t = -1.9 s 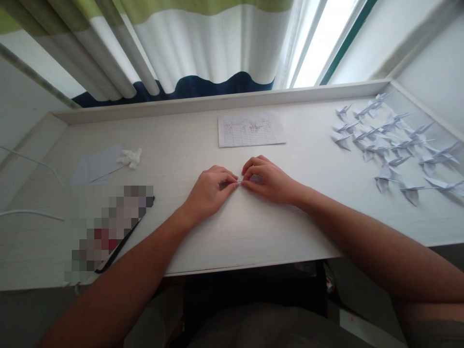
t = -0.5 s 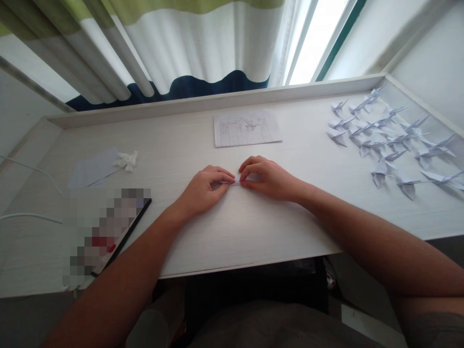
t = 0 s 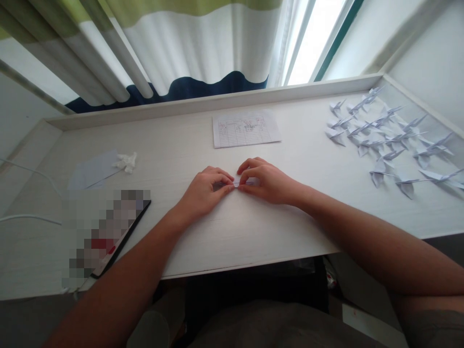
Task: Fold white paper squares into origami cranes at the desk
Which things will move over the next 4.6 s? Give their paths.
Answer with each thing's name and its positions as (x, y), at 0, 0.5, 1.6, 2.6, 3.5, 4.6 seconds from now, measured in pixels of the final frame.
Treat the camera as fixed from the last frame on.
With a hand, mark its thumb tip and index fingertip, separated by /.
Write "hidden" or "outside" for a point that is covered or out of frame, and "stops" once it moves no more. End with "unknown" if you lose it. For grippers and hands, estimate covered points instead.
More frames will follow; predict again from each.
right hand: (239, 188)/(241, 192) (238, 184)/(242, 187) (245, 185)/(244, 193) (247, 190)/(245, 196) (239, 185)/(236, 181) (239, 184)/(236, 182)

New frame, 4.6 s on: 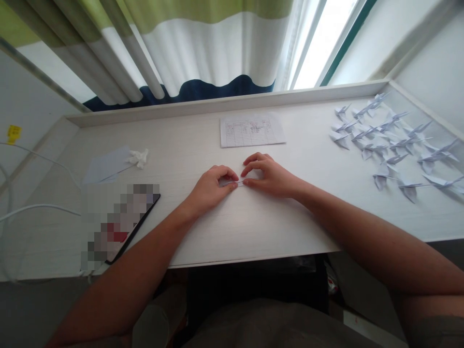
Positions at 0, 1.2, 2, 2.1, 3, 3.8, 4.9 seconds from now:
left hand: (237, 184)/(237, 182) (234, 182)/(237, 185) (243, 195)/(241, 189) (241, 191)/(241, 189) (236, 187)/(239, 192) (237, 188)/(241, 193) (239, 184)/(241, 189)
right hand: (244, 182)/(241, 180) (247, 190)/(241, 189) (246, 191)/(241, 186) (245, 190)/(240, 187) (244, 190)/(240, 192) (244, 190)/(242, 194) (245, 184)/(247, 189)

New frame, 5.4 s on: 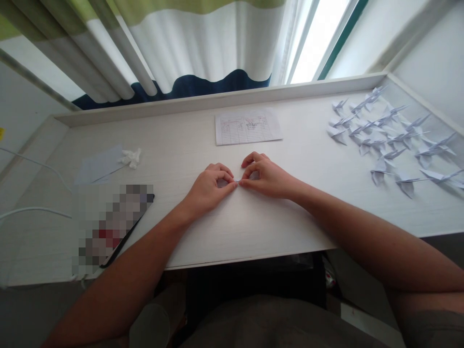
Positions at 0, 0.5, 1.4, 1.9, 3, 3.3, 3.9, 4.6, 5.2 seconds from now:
left hand: (237, 184)/(235, 188) (237, 184)/(236, 181) (236, 183)/(240, 187) (236, 182)/(239, 185) (238, 183)/(239, 183) (227, 166)/(226, 165) (240, 168)/(236, 175) (237, 167)/(235, 179) (243, 171)/(237, 177)
right hand: (240, 182)/(244, 187) (241, 183)/(245, 187) (245, 182)/(245, 182) (244, 185)/(243, 181) (240, 186)/(235, 180) (242, 181)/(242, 181) (235, 168)/(241, 174) (231, 176)/(237, 178) (234, 165)/(241, 175)

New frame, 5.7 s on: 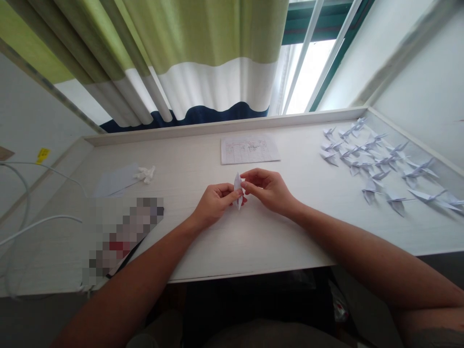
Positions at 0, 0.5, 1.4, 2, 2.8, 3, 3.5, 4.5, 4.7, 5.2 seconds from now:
left hand: (247, 191)/(244, 198) (243, 186)/(235, 189) (238, 185)/(238, 188) (241, 191)/(240, 189) (241, 192)/(239, 193) (240, 190)/(240, 191) (236, 188)/(237, 190) (237, 188)/(236, 193) (238, 189)/(235, 191) (238, 188)/(235, 187)
right hand: (240, 183)/(240, 180) (239, 187)/(241, 188) (240, 185)/(242, 186) (240, 189)/(240, 188) (240, 188)/(243, 187) (240, 187)/(240, 184) (237, 189)/(231, 184) (239, 188)/(238, 189) stops

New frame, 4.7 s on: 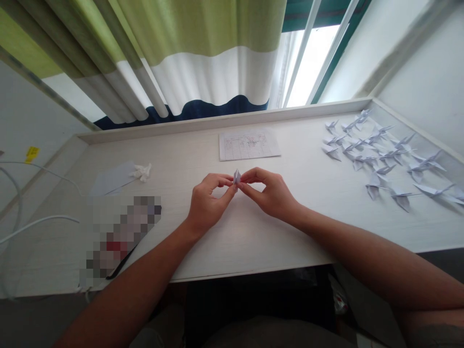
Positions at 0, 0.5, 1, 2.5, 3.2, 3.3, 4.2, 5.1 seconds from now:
partly folded white paper crane: (237, 179) (237, 181) (237, 184) (237, 191) (239, 198) (239, 201) (239, 202) (231, 190)
left hand: (237, 186)/(234, 188) (237, 185)/(234, 184) (239, 187)/(231, 180) (245, 192)/(242, 193) (248, 197)/(244, 199) (248, 200)/(245, 201) (248, 204)/(243, 203) (238, 188)/(235, 193)
right hand: (237, 185)/(241, 185) (235, 188)/(239, 186) (235, 189)/(237, 178) (238, 190)/(242, 191) (239, 186)/(244, 192) (238, 185)/(245, 194) (238, 186)/(242, 195) (234, 207)/(231, 206)

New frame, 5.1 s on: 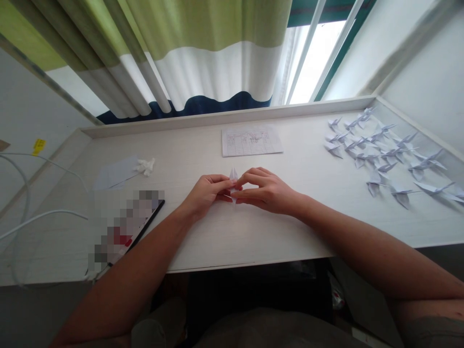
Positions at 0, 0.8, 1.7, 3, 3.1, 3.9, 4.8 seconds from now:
partly folded white paper crane: (234, 185) (241, 183) (240, 183) (237, 175) (238, 176) (244, 177) (243, 176)
left hand: (241, 182)/(237, 188) (244, 178)/(244, 187) (247, 180)/(247, 185) (242, 173)/(240, 178) (243, 173)/(240, 176) (243, 184)/(247, 182) (250, 182)/(247, 183)
right hand: (237, 201)/(234, 200) (243, 182)/(248, 186) (239, 178)/(244, 184) (233, 189)/(243, 185) (234, 187)/(243, 186) (244, 175)/(250, 169) (242, 176)/(246, 181)

